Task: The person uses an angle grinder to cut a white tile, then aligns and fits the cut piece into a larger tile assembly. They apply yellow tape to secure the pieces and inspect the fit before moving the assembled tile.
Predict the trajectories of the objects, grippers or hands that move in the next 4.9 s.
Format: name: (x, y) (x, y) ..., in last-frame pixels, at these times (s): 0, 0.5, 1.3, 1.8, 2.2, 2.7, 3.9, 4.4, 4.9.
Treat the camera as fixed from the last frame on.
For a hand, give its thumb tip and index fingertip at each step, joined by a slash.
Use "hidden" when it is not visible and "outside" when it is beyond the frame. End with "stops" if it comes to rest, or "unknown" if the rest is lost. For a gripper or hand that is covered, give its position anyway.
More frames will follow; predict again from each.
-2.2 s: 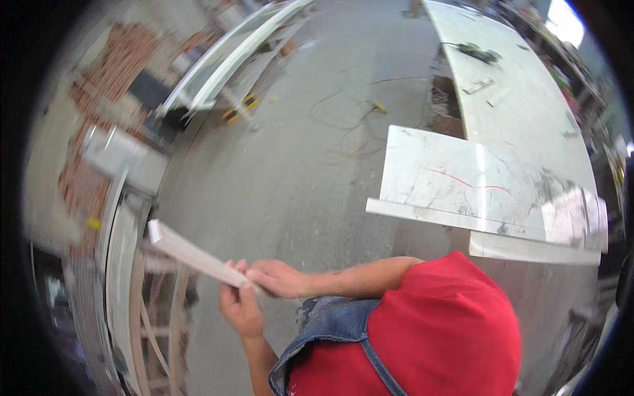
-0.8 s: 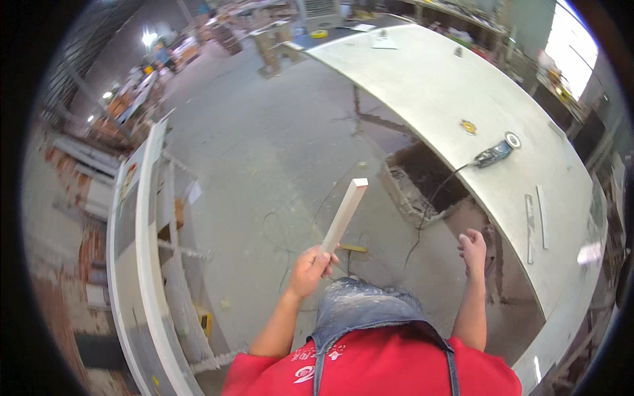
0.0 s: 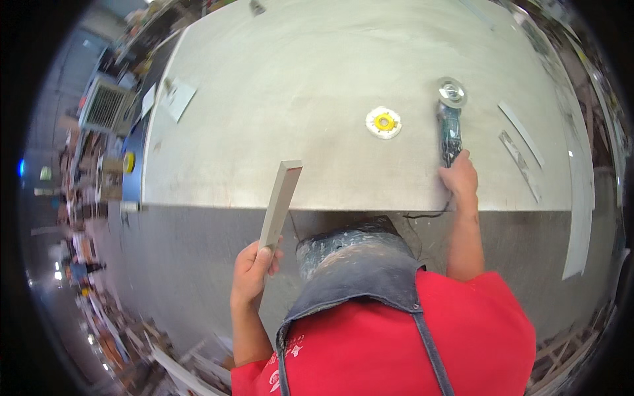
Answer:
narrow white tile strip: (274, 218) (287, 135) (345, 173) (355, 171) (365, 191) stops
teal angle grinder: (451, 124) (452, 152) (394, 291) (370, 278) (383, 274) (382, 276) (373, 277) (386, 275) (375, 274)
left hand: (268, 247)/(279, 241) (256, 147)/(262, 159) (330, 168)/(355, 165) (342, 174)/(366, 163) (357, 209)/(373, 187) stops
right hand: (442, 169)/(462, 156) (427, 200)/(443, 197) (407, 287)/(395, 268) (373, 267)/(374, 241) (381, 268)/(381, 240) (376, 271)/(377, 242) (368, 274)/(366, 244) (382, 271)/(378, 242) (370, 271)/(369, 242)

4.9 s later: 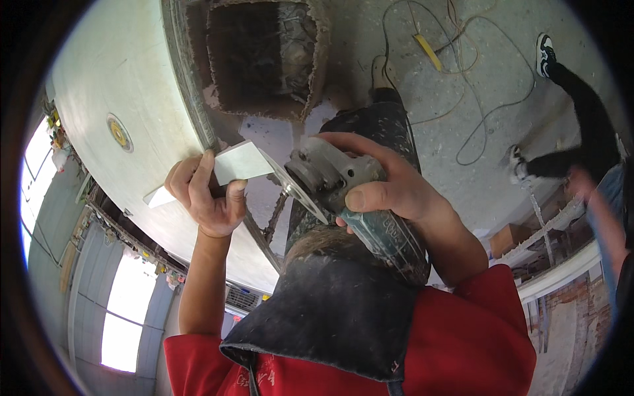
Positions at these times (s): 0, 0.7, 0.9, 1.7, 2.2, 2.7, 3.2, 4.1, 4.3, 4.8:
teal angle grinder: (357, 203) (356, 196) (353, 191) (363, 204) (357, 199) (357, 198) (355, 198) (357, 196) (356, 193) (356, 207)
right hand: (353, 199)/(315, 145) (358, 195)/(318, 137) (354, 190)/(314, 132) (363, 206)/(321, 147) (352, 197)/(313, 142) (354, 195)/(314, 144) (349, 197)/(313, 143) (351, 197)/(314, 137) (352, 191)/(312, 138) (348, 207)/(319, 156)

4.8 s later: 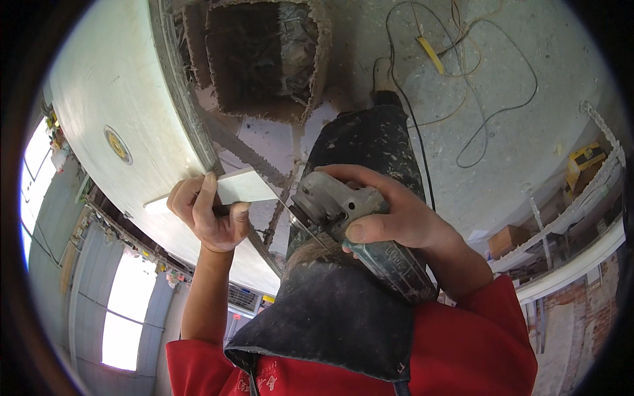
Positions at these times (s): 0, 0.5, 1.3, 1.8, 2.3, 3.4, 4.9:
narrow white tile strip: (219, 190) (220, 191) (220, 191) (220, 189) (147, 233) outside hidden
teal angle grinder: (359, 228) (357, 210) (358, 223) (354, 208) (432, 146) (154, 81) hidden
left hand: (253, 207)/(212, 173) (251, 202)/(210, 171) (252, 204)/(213, 173) (258, 196)/(217, 166) (165, 243)/(139, 216) outside/(232, 388) unknown
right hand: (351, 231)/(321, 172) (358, 210)/(318, 151) (350, 230)/(317, 164) (335, 187)/(324, 161) (466, 96)/(396, 89) (272, 110)/(222, 52) unknown

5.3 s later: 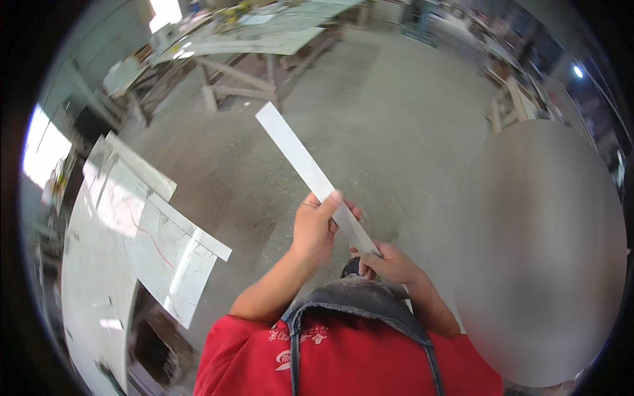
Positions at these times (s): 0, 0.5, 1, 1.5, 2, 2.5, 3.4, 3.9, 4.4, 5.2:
narrow white tile strip: (324, 190) (214, 137) (188, 79) (156, 70) (155, 67) (168, 70) (177, 66) stops
left hand: (337, 193)/(340, 196) (181, 126)/(186, 124) (161, 80)/(166, 79) (132, 78)/(136, 78) (142, 68)/(144, 67) (157, 69)/(158, 69) (166, 67)/(171, 66) stops
right hand: (362, 254)/(352, 254) (326, 132)/(322, 139) (247, 67)/(242, 72) (192, 58)/(191, 62) (185, 62)/(184, 64) (184, 70)/(185, 72) (185, 64)/(191, 65) stops

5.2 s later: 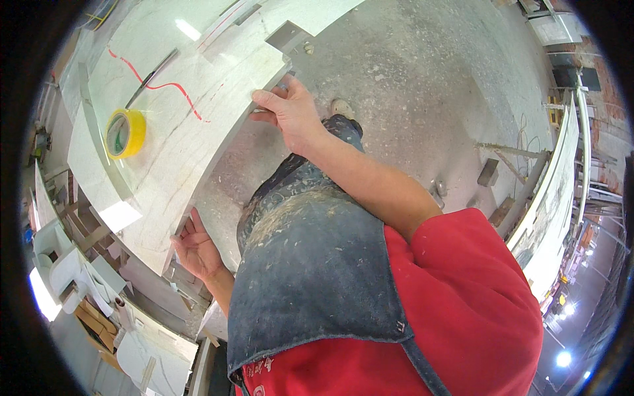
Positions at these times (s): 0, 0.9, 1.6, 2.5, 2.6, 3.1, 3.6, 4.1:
narrow white tile strip: (214, 162) (213, 160) (218, 146) (224, 154) (223, 158) (221, 168) (223, 159) (223, 160)
left hand: (172, 238)/(169, 219) (172, 238)/(168, 219) (166, 244)/(168, 226) (169, 252)/(173, 234) (173, 252)/(175, 234) (183, 229)/(181, 219) (184, 220)/(180, 209) (183, 230)/(181, 221)
right hand: (255, 93)/(265, 77) (255, 95)/(264, 75) (247, 103)/(258, 89) (283, 102)/(289, 67) (287, 104)/(289, 65) (304, 81)/(308, 52) (315, 60)/(312, 47) (300, 74)/(300, 58)

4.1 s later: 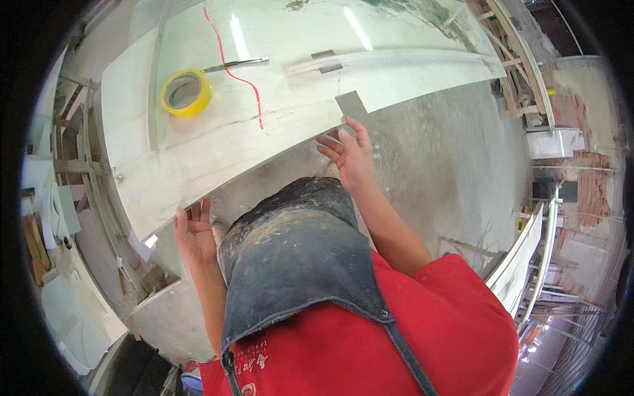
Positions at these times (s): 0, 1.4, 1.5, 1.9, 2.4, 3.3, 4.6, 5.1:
narrow white tile strip: (252, 169) (251, 167) (252, 166) (251, 166) (250, 167) (246, 172) (232, 176) (214, 189)
left hand: (179, 210)/(180, 201) (172, 213)/(177, 199) (171, 212)/(177, 199) (166, 215)/(174, 200) (166, 217)/(171, 202) (178, 212)/(178, 199) (186, 200)/(187, 188) (188, 196)/(189, 183)
right hand: (342, 133)/(346, 120) (333, 126)/(337, 120) (331, 127)/(333, 120) (328, 131)/(327, 122) (327, 133)/(327, 126) (333, 139)/(339, 128) (237, 177)/(230, 163) (176, 214)/(177, 197)

